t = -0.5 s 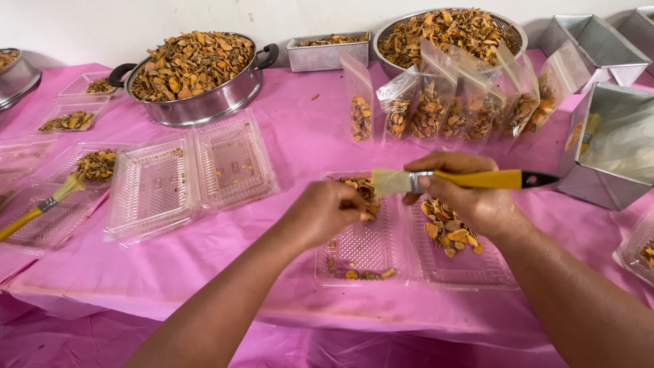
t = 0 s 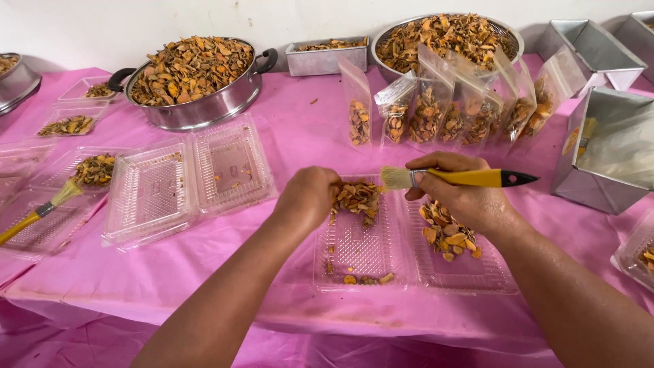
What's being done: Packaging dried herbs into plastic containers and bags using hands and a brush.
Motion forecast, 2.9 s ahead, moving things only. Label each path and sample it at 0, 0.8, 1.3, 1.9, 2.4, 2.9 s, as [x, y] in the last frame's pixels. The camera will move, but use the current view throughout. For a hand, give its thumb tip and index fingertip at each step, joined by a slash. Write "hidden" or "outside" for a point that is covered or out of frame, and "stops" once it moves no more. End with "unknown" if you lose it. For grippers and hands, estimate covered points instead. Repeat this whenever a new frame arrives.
yellow-handled brush: [458, 178] [454, 184] [450, 182] [451, 184] stops
open clear clamshell container with dried herbs: [411, 233] [411, 233] [411, 233] [411, 233] [403, 228] [396, 233]
left hand: [334, 195]/[343, 196] [334, 251]/[341, 251] [347, 191]/[352, 187] [351, 266]/[359, 274] [322, 252]/[331, 255] [306, 262]/[318, 240]

